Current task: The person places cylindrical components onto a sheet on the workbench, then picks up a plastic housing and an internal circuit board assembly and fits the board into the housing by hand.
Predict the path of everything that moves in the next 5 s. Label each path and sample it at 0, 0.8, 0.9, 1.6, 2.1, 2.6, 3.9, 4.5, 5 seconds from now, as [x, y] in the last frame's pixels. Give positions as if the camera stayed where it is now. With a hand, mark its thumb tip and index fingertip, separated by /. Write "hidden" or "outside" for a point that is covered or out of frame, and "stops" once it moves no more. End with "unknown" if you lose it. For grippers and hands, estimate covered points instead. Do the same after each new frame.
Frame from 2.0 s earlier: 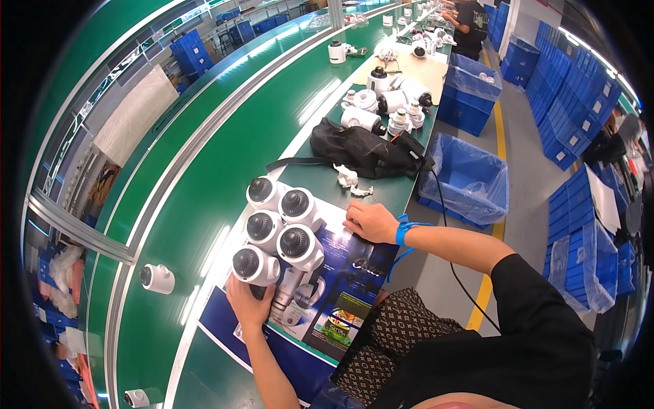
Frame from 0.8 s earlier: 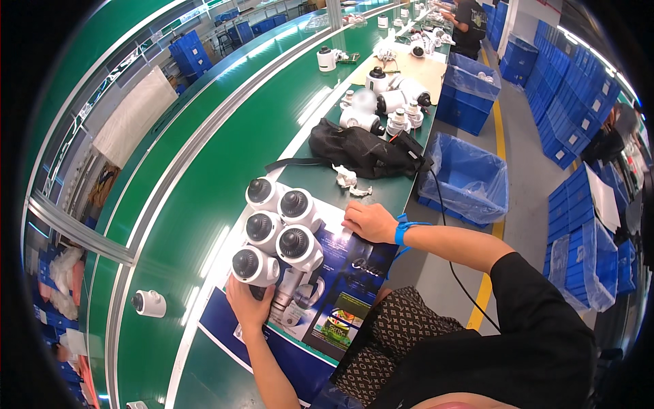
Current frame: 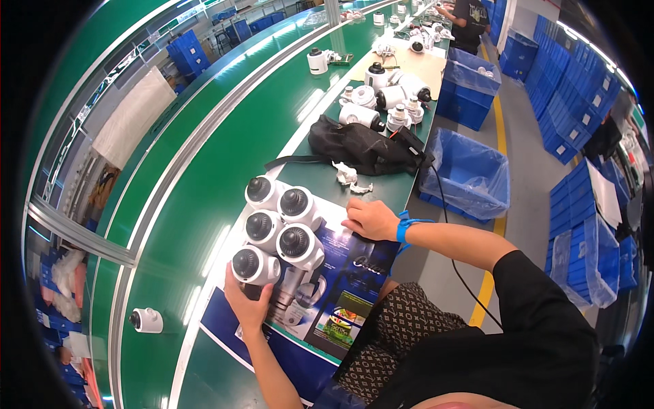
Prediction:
left hand: [271, 286]/[233, 264] [266, 276]/[234, 262] [266, 276]/[233, 263] [270, 273]/[235, 258] [270, 275]/[236, 263] [269, 277]/[234, 264] [266, 275]/[226, 263] outside [218, 408]/[234, 408]
right hand: [344, 226]/[355, 220] [353, 169]/[355, 154] [339, 198]/[344, 163] [328, 256]/[320, 220] [345, 253]/[330, 221] [343, 250]/[330, 225] [347, 240]/[334, 221] [353, 231]/[339, 214] [357, 232]/[342, 215]

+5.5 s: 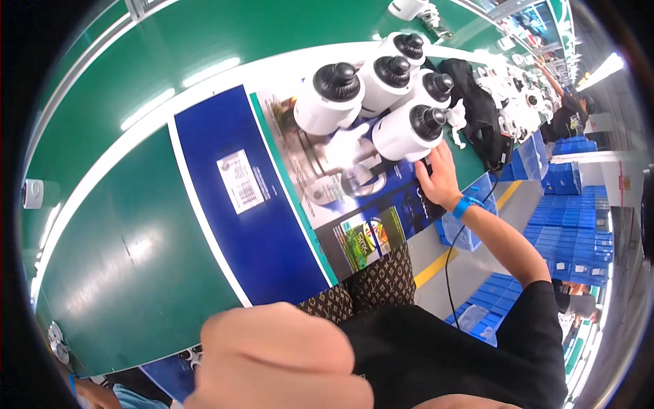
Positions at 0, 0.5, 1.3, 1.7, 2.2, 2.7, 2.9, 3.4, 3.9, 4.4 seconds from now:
right hand: [416, 165]/[419, 140] [418, 162]/[421, 138] [417, 164]/[420, 139] [418, 165]/[420, 141] [420, 164]/[423, 142] [416, 164]/[420, 139] [413, 161]/[417, 137] [414, 163]/[416, 139] [407, 166]/[412, 142] [402, 163]/[406, 140]

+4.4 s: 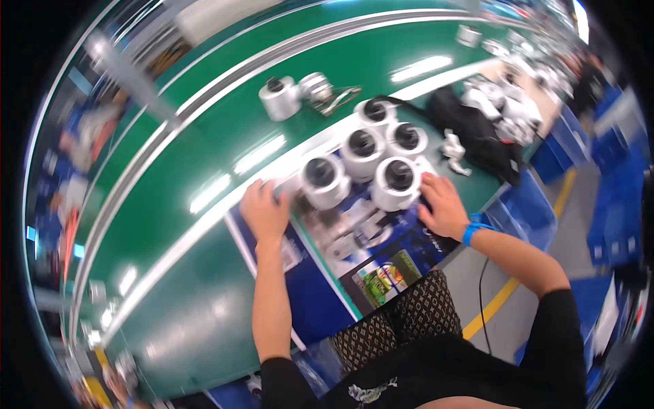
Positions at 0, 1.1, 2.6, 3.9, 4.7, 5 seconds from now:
white cylindrical housing with black cap: [279, 98] [279, 98] [222, 145] [311, 226] stops
white internal assembly with wired circuit boards: [322, 92] [322, 92] [322, 92] [225, 157] [269, 229] [278, 228]
left hand: [287, 192]/[275, 181] [309, 179]/[294, 167] [244, 146]/[213, 149] [205, 144]/[213, 143] [278, 221]/[241, 210] [267, 224]/[252, 206]
right hand: [425, 208]/[424, 186] [443, 192]/[442, 173] [439, 213]/[433, 187] [438, 210]/[431, 186] [418, 258]/[409, 226] [313, 240]/[303, 188]

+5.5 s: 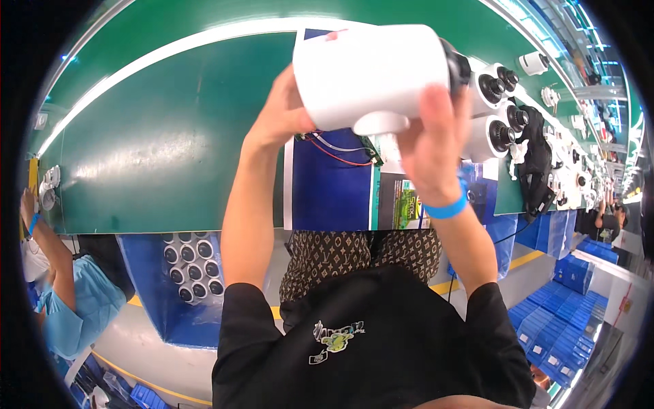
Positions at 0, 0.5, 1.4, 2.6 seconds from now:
white cylindrical housing with black cap: [378, 77] [296, 76] [305, 140] [300, 191]
white internal assembly with wired circuit boards: [337, 145] [337, 145] [368, 111] [363, 120]
left hand: [310, 118]/[334, 36] [329, 124]/[277, 33] [324, 156]/[281, 107] [322, 197]/[280, 167]
right hand: [423, 82]/[424, 46] [371, 73]/[346, 74] [451, 179]/[450, 182] [378, 204]/[379, 196]

